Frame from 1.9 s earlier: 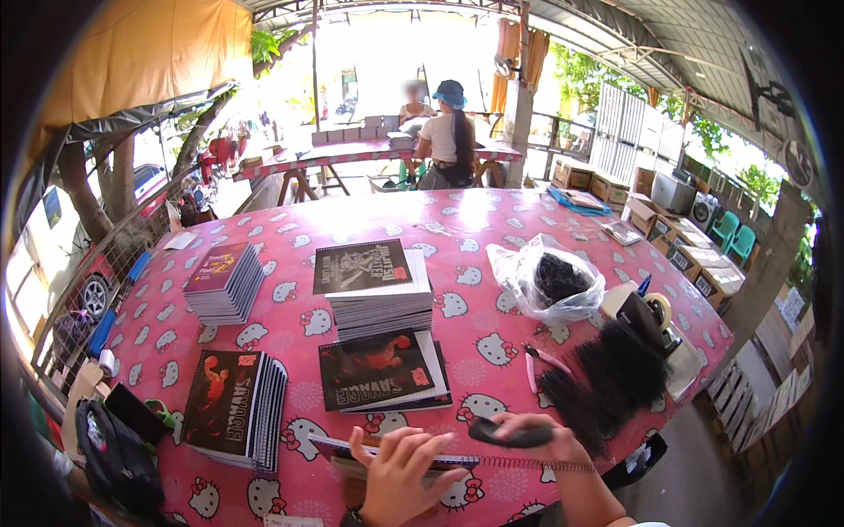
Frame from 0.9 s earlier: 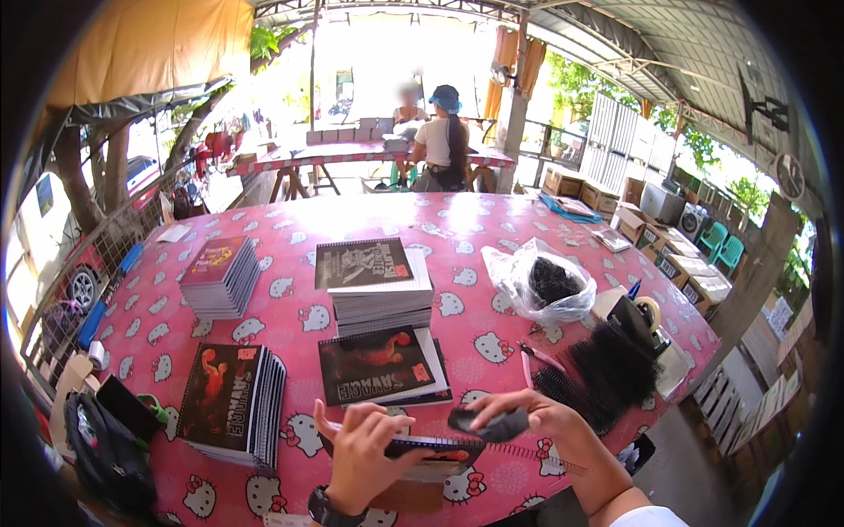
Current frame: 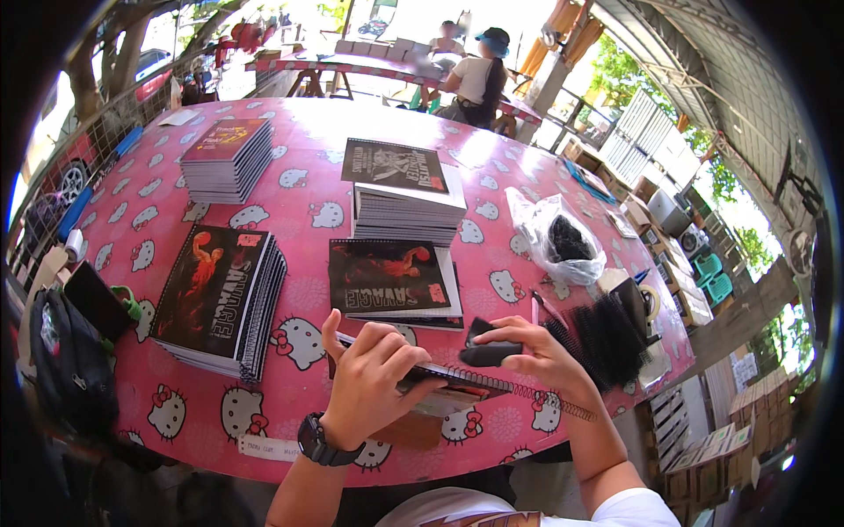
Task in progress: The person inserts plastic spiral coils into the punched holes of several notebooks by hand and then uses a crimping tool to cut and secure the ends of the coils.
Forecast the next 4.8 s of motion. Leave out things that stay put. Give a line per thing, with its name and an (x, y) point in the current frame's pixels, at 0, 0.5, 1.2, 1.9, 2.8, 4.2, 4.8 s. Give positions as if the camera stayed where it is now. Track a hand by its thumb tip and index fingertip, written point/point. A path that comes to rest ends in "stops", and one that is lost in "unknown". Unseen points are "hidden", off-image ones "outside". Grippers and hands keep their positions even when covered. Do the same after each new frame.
black rubber pad: (488, 348) (494, 375) (522, 375) (487, 349) (425, 350) (466, 304) (524, 326)
black Savage notebook: (425, 375) (403, 371) (417, 376) (429, 374) (417, 375) (418, 380) (506, 393)
black spiral coil: (501, 385) (480, 388) (476, 389) (473, 379) (448, 394) (406, 374) (459, 393)
left hand: (441, 381)/(422, 367) (389, 366)/(353, 310) (422, 380)/(410, 360) (406, 369)/(354, 314) (376, 365)/(355, 329) (337, 337)/(341, 317) (487, 397)/(499, 382)
right hand: (504, 369)/(480, 341) (555, 386)/(477, 373) (551, 421)/(505, 360) (493, 377)/(481, 356) (449, 367)/(430, 343) (481, 323)/(476, 299) (512, 409)/(521, 375)

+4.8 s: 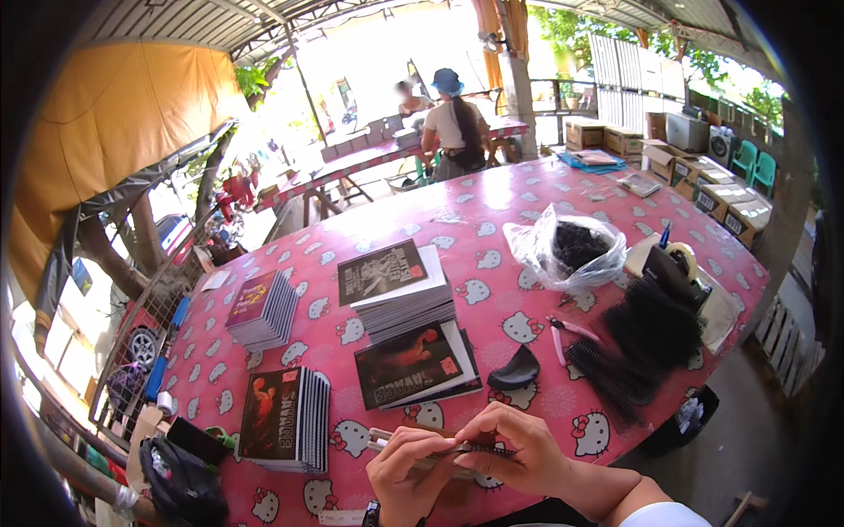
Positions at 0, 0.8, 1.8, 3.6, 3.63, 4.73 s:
black Savage notebook: (442, 451) (434, 447) (254, 398) (276, 415) stops
black Savage notebook: (409, 365) (409, 365) (409, 365) (388, 350) (383, 352) (411, 447)
black spiral coil: (455, 448) (467, 433) hidden (306, 414) stops
left hand: (454, 452)/(450, 440) (456, 442)/(444, 436) (283, 341)/(281, 340) (354, 387)/(337, 359) (349, 390)/(331, 362) (362, 441)/(349, 409)
right hand: (459, 462)/(463, 433) (466, 456)/(468, 406) (549, 381)/(545, 378) (461, 365)/(463, 338) (461, 374)/(458, 350) (462, 460)/(457, 430)

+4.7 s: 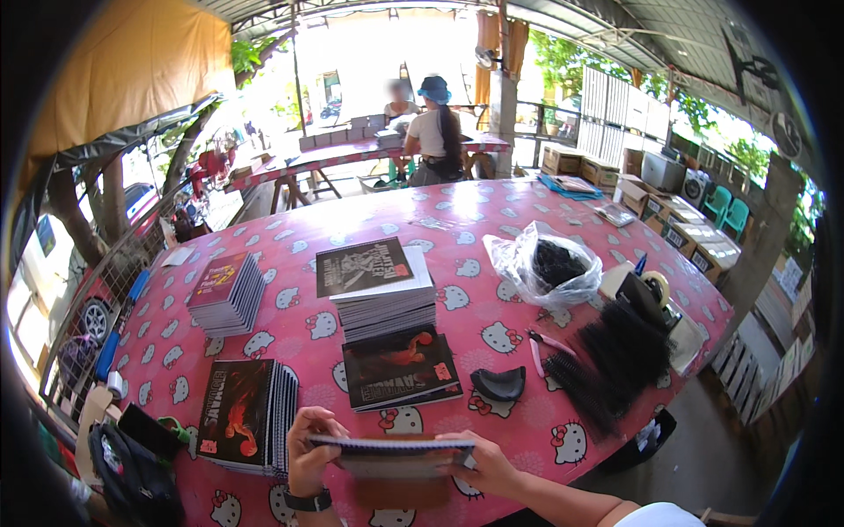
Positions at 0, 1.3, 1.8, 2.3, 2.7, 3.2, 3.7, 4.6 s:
black Savage notebook: (392, 455) (417, 405) (422, 398) (387, 408) (390, 412) (366, 429) (388, 429) (384, 423)
black spiral coil: hidden hidden hidden hidden hidden (486, 416) (504, 427) (512, 433)
left hand: (339, 448)/(325, 411) (352, 386)/(350, 375) (347, 381)/(347, 370) (483, 402)/(472, 405) (481, 409)/(479, 416) (459, 431)/(456, 422) (464, 435)/(466, 419) (477, 430)/(471, 410)
right hand: (441, 469)/(439, 437) (574, 363)/(580, 353) unknown

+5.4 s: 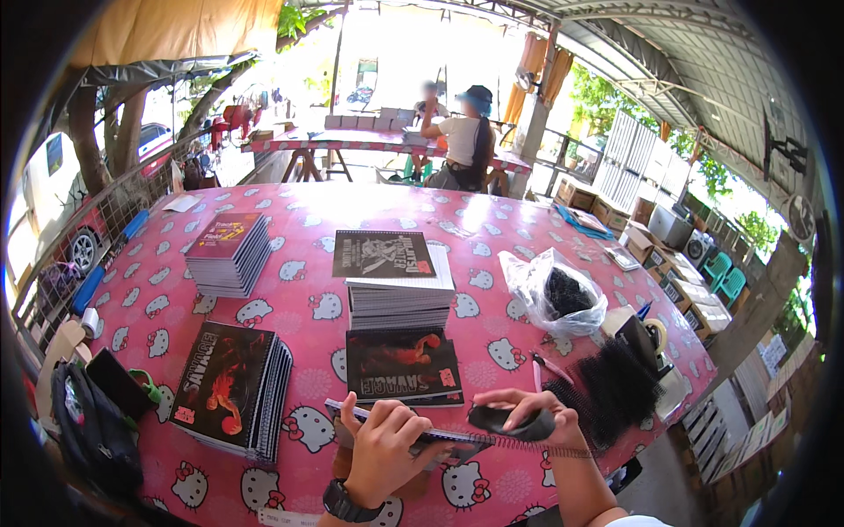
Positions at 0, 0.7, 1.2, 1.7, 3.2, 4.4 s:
black rubber pad: (512, 422) (496, 423) (479, 417) (438, 418) (384, 387) (506, 370)
black Savage notebook: (415, 435) (421, 432) (405, 427) (384, 423) (408, 434) (484, 454)
black spiral coil: (521, 445) (513, 448) (476, 435) (455, 440) (422, 421) (470, 453)
left hand: (447, 444)/(427, 431) (437, 443)/(421, 416) (381, 412)/(353, 383) (360, 406)/(345, 375) (339, 398)/(338, 382) (460, 461)/(458, 450)
right hand: (560, 424)/(508, 426) (500, 435)/(463, 428) (494, 417)/(453, 415) (459, 421)/(423, 411) (407, 378)/(374, 379) (471, 486)/(476, 455)

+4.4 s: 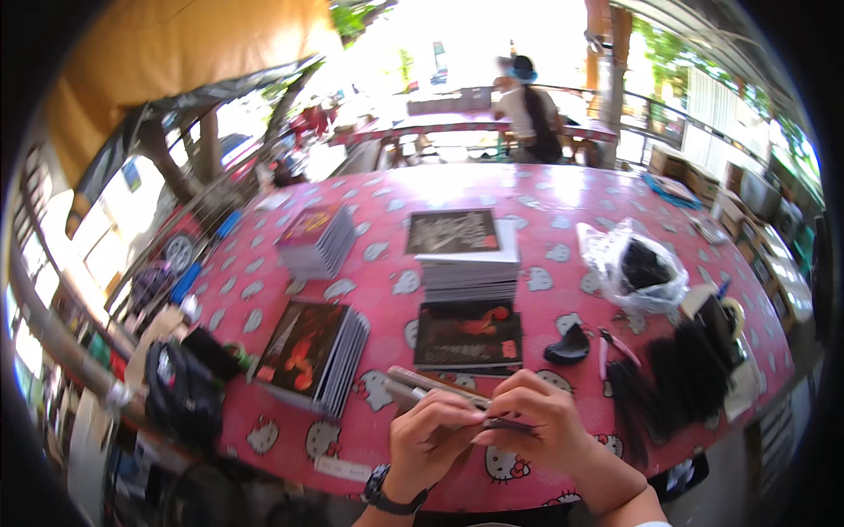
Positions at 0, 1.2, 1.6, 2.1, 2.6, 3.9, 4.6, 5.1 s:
black Savage notebook: (468, 414) (310, 300) (300, 342) (304, 348) (297, 345) stops
black Savage notebook: (468, 336) (468, 336) (468, 336) (468, 336) (468, 336) (474, 360) (462, 389) (429, 398)
black spiral coil: (334, 353) (258, 275) (272, 336) (274, 338) (265, 339) stops
left hand: (480, 427)/(475, 415) (229, 349)/(228, 340) (258, 369)/(248, 364) (256, 375)/(255, 364) (318, 361)/(295, 344) (403, 357)/(403, 334) (394, 378)/(387, 363) (379, 373)/(385, 358)
right hand: (476, 451)/(486, 421) (604, 345)/(608, 322) (554, 374)/(554, 364) (540, 378)/(538, 371) (545, 376)/(542, 373) (532, 412)/(548, 397) (518, 421)/(526, 406) (461, 441)/(488, 390)

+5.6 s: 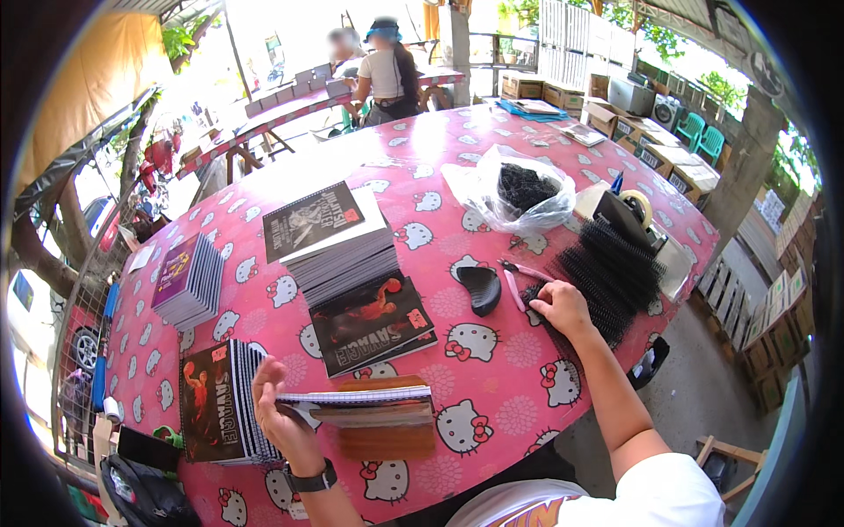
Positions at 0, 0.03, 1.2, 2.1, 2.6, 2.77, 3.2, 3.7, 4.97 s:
black rubber pad: (480, 287) (480, 287) (480, 287) (480, 287) (480, 287) (482, 293) (485, 282) (463, 292) (463, 355)
black spiral coil: hidden hidden (530, 328) (470, 382) (471, 400) (482, 406) (478, 397) (474, 392) (468, 396)
left hand: (261, 386)/(272, 371) (261, 391)/(260, 373) (416, 397)/(420, 386) (422, 392)/(420, 393) (438, 406)/(432, 390) (442, 403)/(429, 392) (444, 401)/(435, 384) (442, 400)/(431, 387) (410, 401)/(380, 395)
right hand: (536, 301)/(543, 297) (535, 303)/(542, 298) (511, 326)/(491, 315) (452, 387)/(436, 378) (458, 393)/(427, 368) (465, 321)/(450, 287) (485, 324)/(467, 276) (454, 314)/(463, 280) (465, 362)/(434, 367)

